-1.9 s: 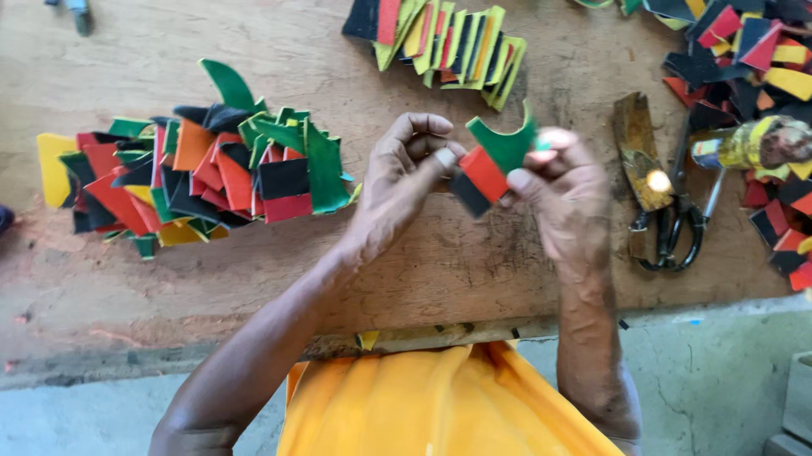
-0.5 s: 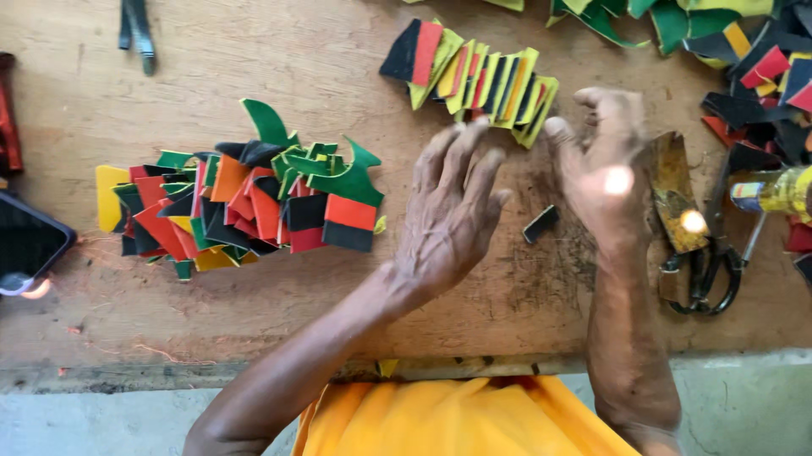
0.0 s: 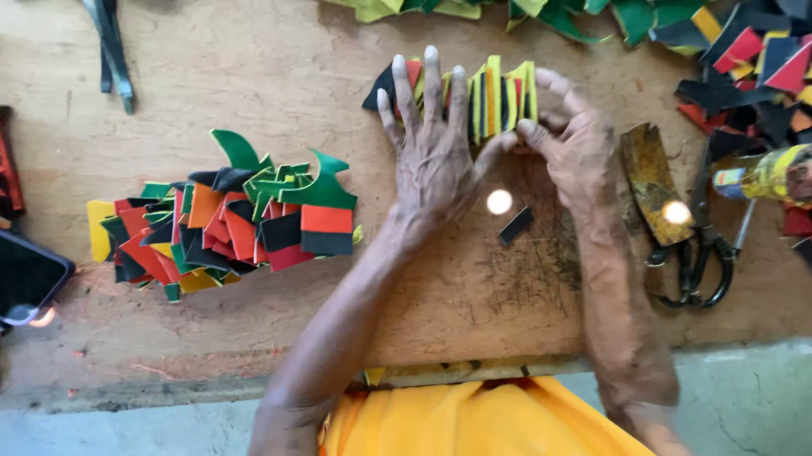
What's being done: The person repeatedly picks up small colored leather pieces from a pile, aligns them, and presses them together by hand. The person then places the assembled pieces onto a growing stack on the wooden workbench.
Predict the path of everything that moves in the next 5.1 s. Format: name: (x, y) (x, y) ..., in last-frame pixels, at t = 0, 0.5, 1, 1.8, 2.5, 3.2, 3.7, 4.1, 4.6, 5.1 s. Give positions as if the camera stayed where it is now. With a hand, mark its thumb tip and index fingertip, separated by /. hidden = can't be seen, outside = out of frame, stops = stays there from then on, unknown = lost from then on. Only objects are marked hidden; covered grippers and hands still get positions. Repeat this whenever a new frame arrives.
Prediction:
black and orange leather piece: hidden hidden (597, 106) (437, 160) (424, 163) stops
green leather strip: hidden hidden (616, 83) (454, 191) (477, 163) (448, 158) stops
left hand: (511, 139)/(461, 70) (523, 158)/(526, 102) (508, 168)/(526, 105) (451, 170)/(451, 140) (423, 156)/(411, 139) (421, 170)/(418, 141) stops
right hand: (521, 125)/(536, 74) (530, 135)/(539, 91) (608, 104)/(603, 94) (456, 203)/(450, 169) (486, 176)/(486, 149) (459, 198)/(462, 147) (458, 191)/(455, 153) stops

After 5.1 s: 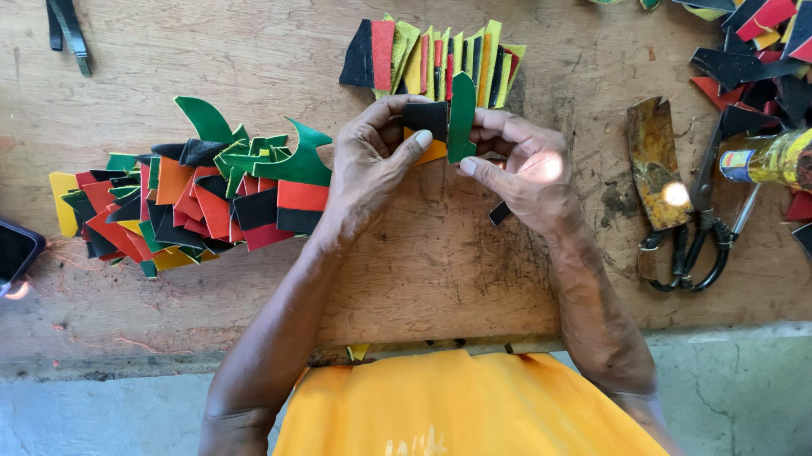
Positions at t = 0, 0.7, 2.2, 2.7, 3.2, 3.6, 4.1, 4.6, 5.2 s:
black and orange leather piece: (426, 129) (427, 129) (432, 130) (433, 138) (431, 137) (440, 150) (437, 151) (431, 169) (436, 169)
green leather strip: (461, 117) (463, 114) (469, 118) (473, 128) (470, 131) (478, 138) (475, 140) (466, 155) (473, 153)
left hand: (428, 135)/(426, 102) (430, 137)/(427, 102) (449, 154)/(426, 84) (446, 151)/(425, 96) (447, 155)/(427, 96) (457, 168)/(447, 112) (453, 160)/(437, 110) (452, 160)/(439, 109) (454, 166)/(439, 111)
right hand: (464, 164)/(464, 115) (462, 162)/(465, 114) (464, 154)/(465, 139) (475, 153)/(475, 142) (471, 157)/(472, 146) (478, 153)/(475, 153) (473, 158)/(474, 158) (469, 165)/(469, 165) (476, 157)/(475, 154)

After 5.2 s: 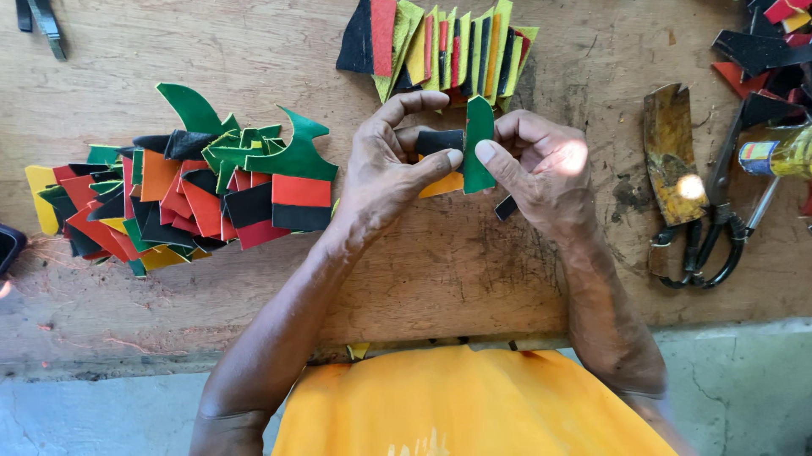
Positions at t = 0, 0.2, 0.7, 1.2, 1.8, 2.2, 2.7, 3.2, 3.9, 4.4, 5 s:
black and orange leather piece: (439, 161) (438, 163) (441, 172) (439, 176) (439, 177) (451, 178) (449, 154) (450, 153) (455, 166) (458, 218) (448, 221)
green leather strip: (478, 144) (477, 148) (478, 154) (477, 158) (475, 160) (487, 159) (486, 143) (482, 137) (486, 142) (471, 195) (456, 188)
small black leather scrap: (506, 208) (506, 208) (506, 208) (506, 208) (506, 208) (506, 208) (506, 208) (506, 208) (506, 208) (517, 226) (458, 211)
left hand: (458, 158)/(443, 99) (460, 160)/(445, 99) (454, 153)/(441, 94) (456, 155)/(438, 95) (453, 153)/(442, 95) (464, 150)/(464, 103) (465, 146)/(469, 132) (464, 140)/(466, 117) (462, 146)/(469, 121) (448, 242)/(451, 210) (451, 256)/(443, 227)
right hand: (481, 149)/(480, 145) (479, 150)/(478, 149) (490, 144)/(486, 139) (485, 148)/(485, 142) (478, 157)/(480, 144) (487, 149)/(487, 149) (491, 135)/(484, 135) (481, 131)/(481, 132) (505, 148)/(504, 137) (517, 227)/(526, 218) (457, 197)/(471, 195)

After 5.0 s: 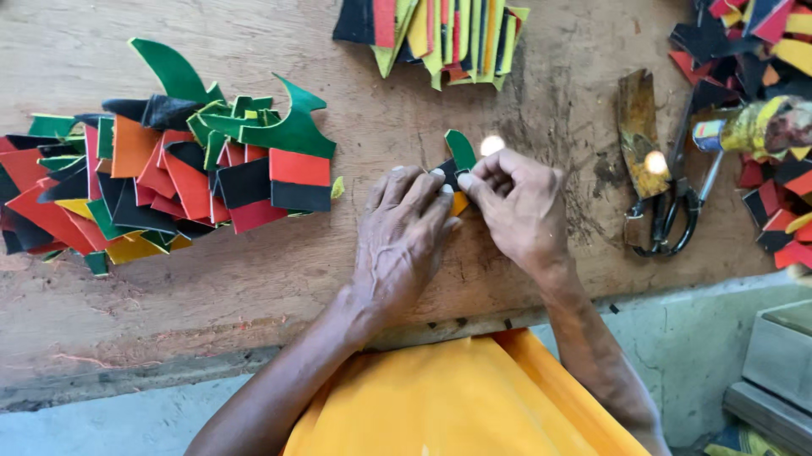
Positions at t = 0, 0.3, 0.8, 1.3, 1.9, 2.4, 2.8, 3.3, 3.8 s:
black and orange leather piece: (452, 186) (456, 189) (454, 186) (457, 180) (453, 189) (444, 171) (432, 172) (443, 165) (448, 170)
green leather strip: (461, 152) (460, 148) (461, 145) (456, 134) (465, 167) (473, 150) (462, 126) (473, 124) (479, 155)
small black leather scrap: (463, 175) hidden hidden hidden (486, 226) (466, 184) (461, 178) (453, 169) hidden
left hand: (454, 223)/(447, 192) (457, 223)/(451, 189) (458, 226)/(452, 200) (457, 231)/(452, 200) (453, 227)/(447, 193) (430, 237)/(444, 191) (423, 248)/(437, 194) (423, 243)/(439, 188) (436, 205)/(433, 163)
right hand: (456, 163)/(470, 162) (453, 159)/(466, 158) (461, 160)/(472, 163) (465, 158)/(478, 156) (488, 228)/(497, 228) (452, 183)/(465, 179) (439, 163)/(454, 167) (442, 157)/(451, 159) (519, 109)/(535, 112)

